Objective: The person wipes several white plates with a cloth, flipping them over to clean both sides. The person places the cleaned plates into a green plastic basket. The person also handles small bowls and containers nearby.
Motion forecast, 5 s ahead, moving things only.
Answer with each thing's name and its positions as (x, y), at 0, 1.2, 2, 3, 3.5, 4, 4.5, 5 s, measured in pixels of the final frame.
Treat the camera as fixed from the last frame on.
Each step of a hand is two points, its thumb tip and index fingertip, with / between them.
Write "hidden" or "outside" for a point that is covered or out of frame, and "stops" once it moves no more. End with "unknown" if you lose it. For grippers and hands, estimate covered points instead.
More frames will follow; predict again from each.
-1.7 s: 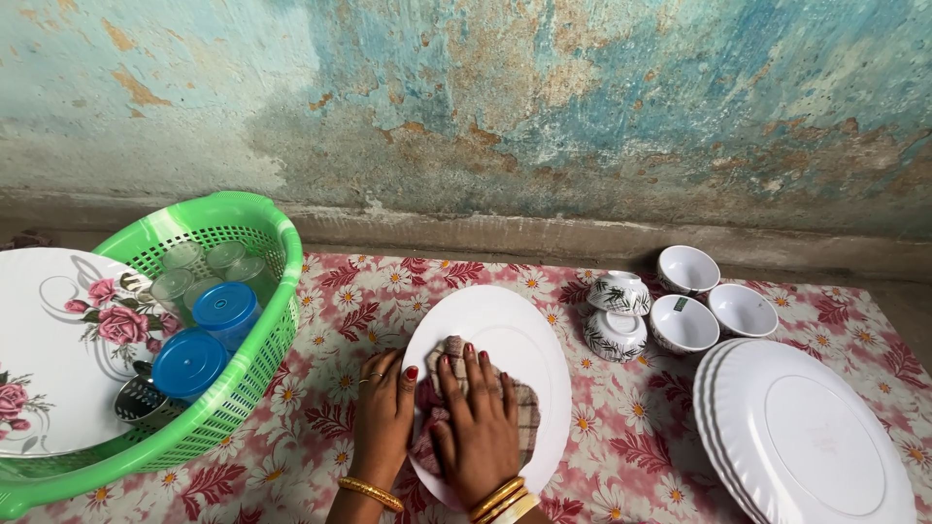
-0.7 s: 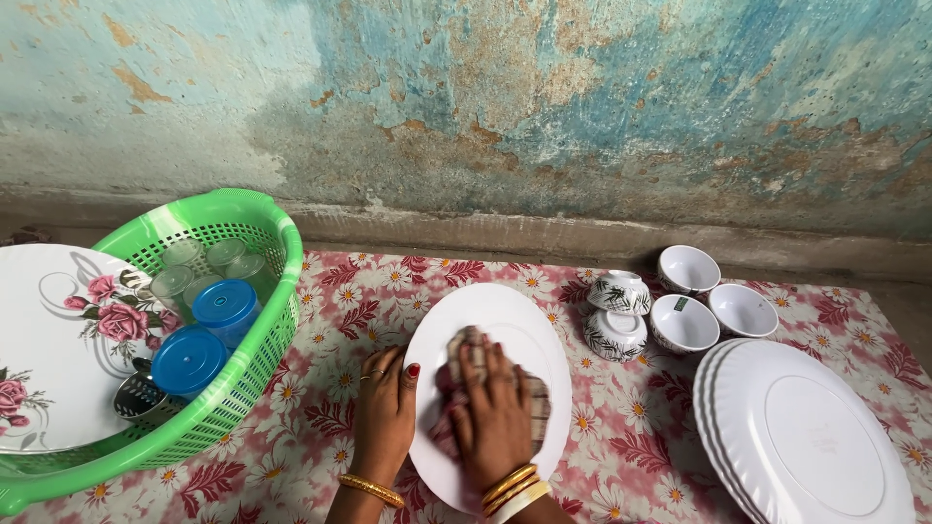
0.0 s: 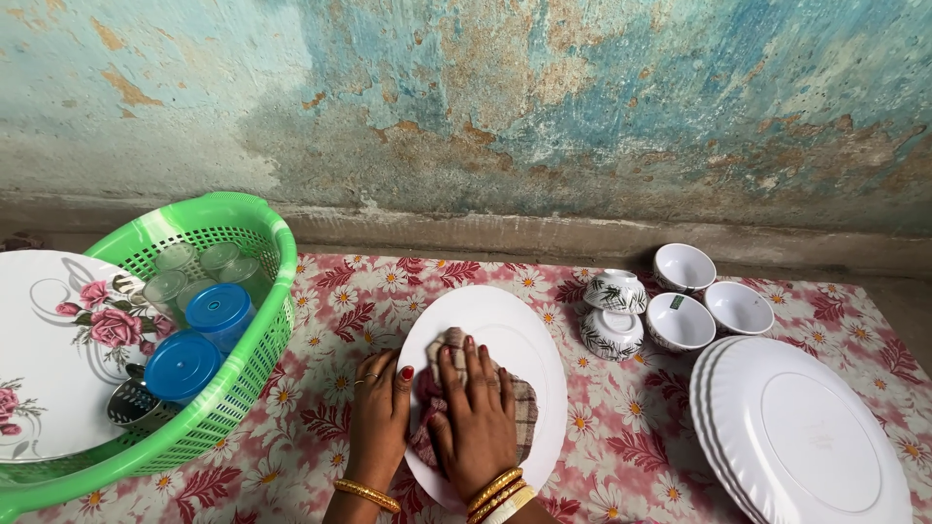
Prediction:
maroon checked cloth: (473, 397) (511, 392) (502, 392) (525, 398) (470, 400) (545, 402) (494, 387) (493, 389)
right hand: (435, 408)/(452, 350) (484, 389)/(501, 340) (470, 392)/(490, 343) (495, 389)/(518, 345) (433, 413)/(450, 355) (528, 381)/(556, 349) (464, 393)/(483, 338) (461, 396)/(483, 342)

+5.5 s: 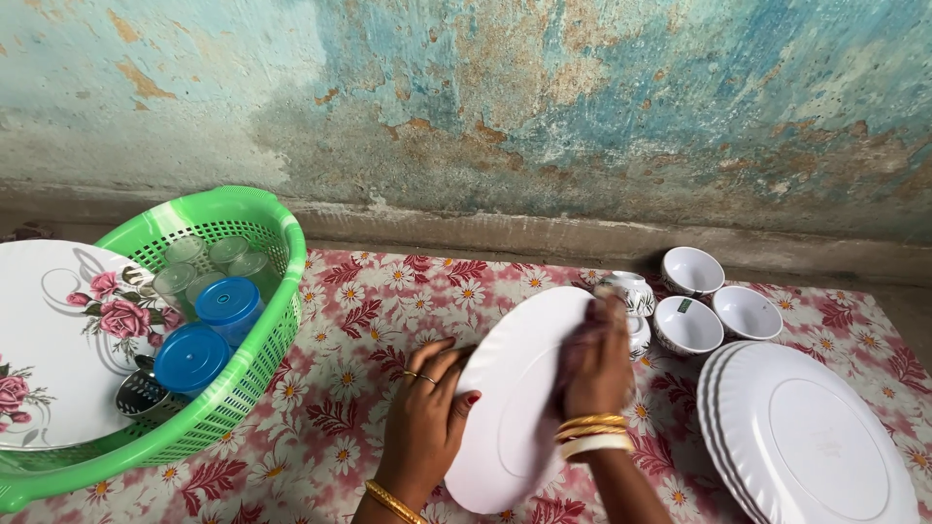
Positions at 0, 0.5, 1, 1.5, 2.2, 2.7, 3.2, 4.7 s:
white plate with scalloped rim: (527, 399) (533, 402) (539, 406) (533, 404) (545, 411) (542, 409) (521, 399) (553, 400)
maroon checked cloth: (594, 349) (531, 331) (591, 334) (610, 406) (590, 339) (610, 339) (601, 411) (639, 330)
left hand: (478, 389)/(462, 356) (481, 399)/(470, 363) (496, 403)/(485, 373) (456, 398)/(451, 373) (508, 420)/(486, 393) (489, 403)/(468, 408) (438, 385)/(433, 387) (493, 410)/(500, 397)
right hand: (596, 339)/(611, 304) (496, 358)/(488, 306) (587, 318)/(595, 299) (649, 356)/(623, 370) (571, 318)/(583, 324) (625, 311)/(624, 322) (639, 362)/(604, 357) (666, 303)/(649, 332)

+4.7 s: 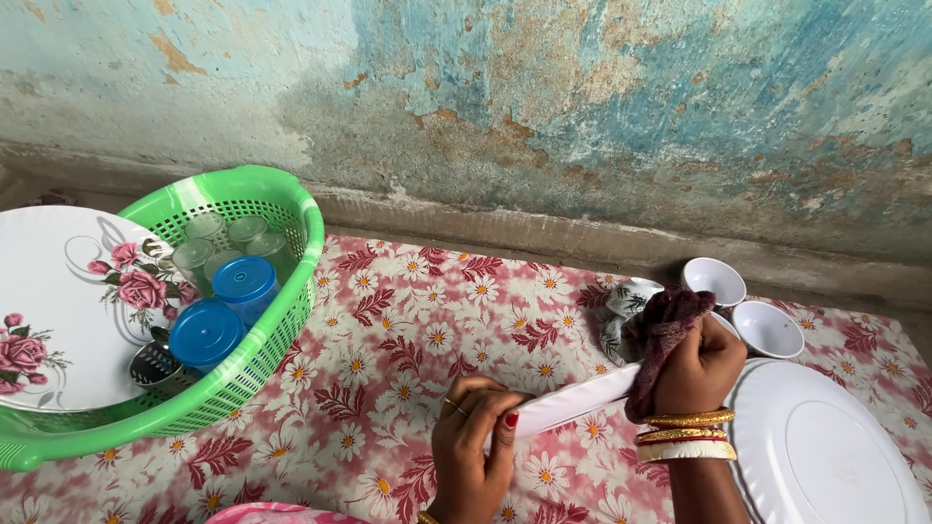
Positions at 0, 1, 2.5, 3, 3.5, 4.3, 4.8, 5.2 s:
white plate with scalloped rim: (574, 403) (568, 390) (565, 395) (536, 410) (500, 410) (490, 409) (478, 426) (476, 420)
maroon checked cloth: (663, 339) (669, 363) (668, 349) (628, 361) (549, 341) (530, 436) (528, 432) (467, 456)
left hand: (512, 408)/(519, 396) (471, 385)/(476, 379) (472, 394)/(480, 388) (489, 389)/(471, 383) (436, 389)/(424, 395) (403, 413)/(416, 408) (385, 408)/(397, 410) (378, 404)/(406, 400)
right hand: (693, 313)/(672, 342) (706, 343)/(682, 348) (703, 329)/(687, 358) (648, 333)/(644, 344) (559, 313)/(567, 322) (549, 413)/(572, 377) (515, 437)/(539, 379) (448, 468)/(451, 409)

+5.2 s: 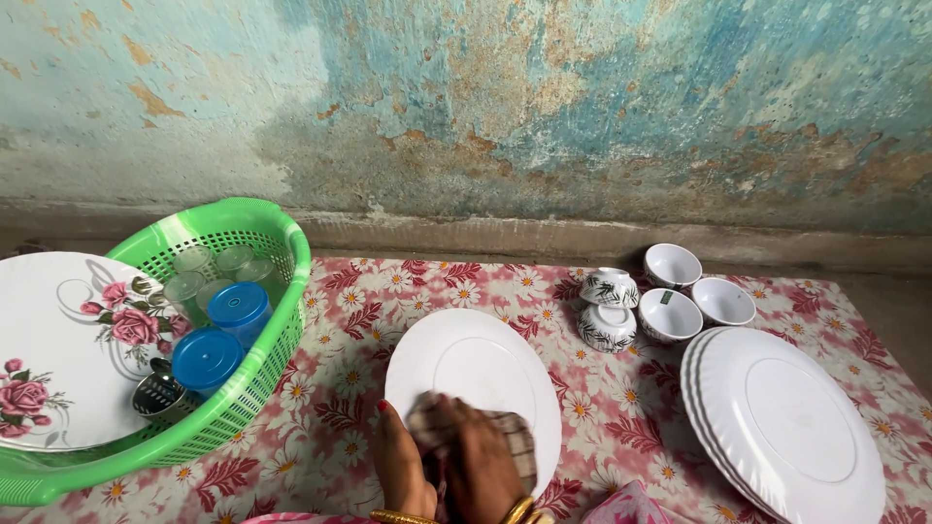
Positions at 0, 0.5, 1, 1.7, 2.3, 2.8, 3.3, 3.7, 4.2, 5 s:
maroon checked cloth: (469, 441) (523, 413) (523, 416) (526, 418) (519, 412) (462, 437) (535, 384) (545, 461) (499, 469) (467, 448)
left hand: (382, 406)/(407, 402) (384, 404)/(397, 406) (385, 403)/(399, 405) (381, 402)/(396, 405) (386, 394)/(413, 404) (390, 390)/(413, 392) (410, 381)/(418, 391) (397, 389)/(404, 401) (399, 389)/(399, 399) (407, 387)/(408, 400)
right hand: (452, 454)/(450, 400) (526, 429)/(539, 385) (533, 422)/(520, 380) (540, 419)/(524, 383) (530, 423)/(516, 374) (474, 453)/(449, 406) (551, 380)/(536, 344) (536, 448)/(546, 438) (509, 462)/(523, 454) (460, 449)/(461, 433)

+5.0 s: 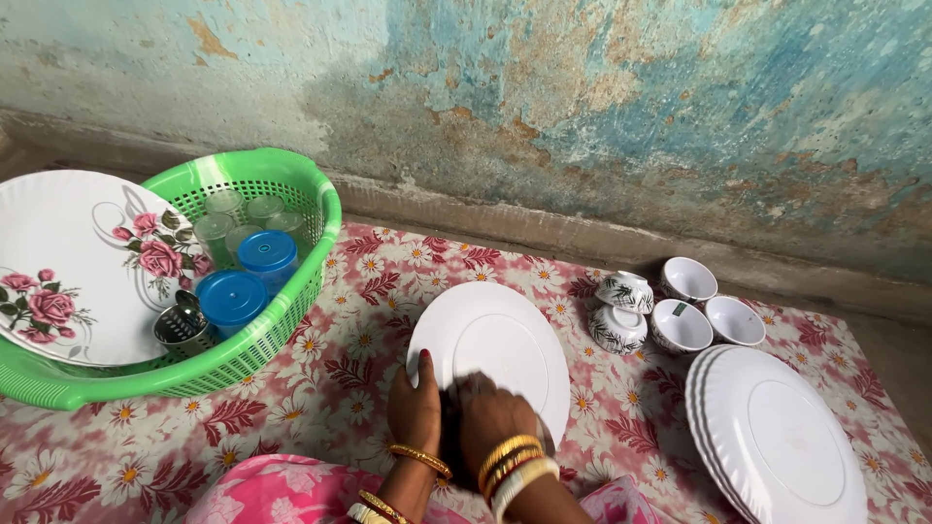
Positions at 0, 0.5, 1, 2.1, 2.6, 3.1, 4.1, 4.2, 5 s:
white plate with scalloped rim: (488, 380) (480, 389) (480, 393) (483, 393) (484, 398) (483, 398) (483, 399) (487, 397) (491, 396)
maroon checked cloth: (478, 419) (530, 392) (473, 431) (506, 429) (503, 395) (500, 434) (533, 406) (533, 415) (490, 390)
left hand: (426, 353)/(422, 367) (414, 354)/(409, 368) (413, 358)/(407, 371) (408, 365)/(396, 379) (405, 370)/(395, 392) (410, 373)/(395, 394) (413, 380)/(403, 403) (413, 380)/(404, 403) (415, 381)/(413, 403)
right hand: (471, 419)/(473, 404) (520, 388)/(548, 367) (455, 423)/(464, 402) (499, 433)/(507, 389) (498, 399)/(493, 359) (503, 441)/(498, 398) (525, 398)/(536, 364) (521, 409)/(533, 374) (471, 388)/(479, 348)

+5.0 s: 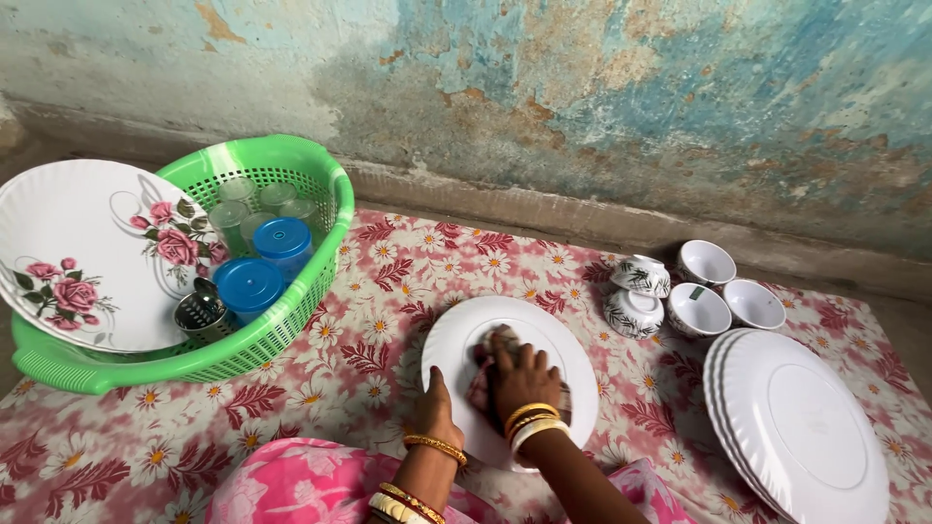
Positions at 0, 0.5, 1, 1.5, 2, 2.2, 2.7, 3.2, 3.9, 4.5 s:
maroon checked cloth: (510, 377) (535, 404) (503, 378) (550, 389) (493, 388) (512, 372) (539, 398) (492, 385) (549, 395) (501, 366)
left hand: (433, 367)/(431, 390) (434, 368)/(432, 396) (434, 374)/(438, 391) (439, 377)/(438, 401) (428, 374)/(451, 379) (438, 373)/(438, 393) (436, 375)/(439, 395) (430, 377)/(452, 378) (440, 377)/(440, 396) (433, 375)/(442, 388)
right hand: (491, 374)/(499, 334) (516, 394)/(543, 358) (469, 371)/(486, 330) (527, 375)/(556, 341) (455, 387)/(466, 342) (479, 361)/(494, 321) (509, 390)/(531, 348) (450, 388)/(457, 342) (516, 385)/(534, 344) (465, 359)/(476, 318)

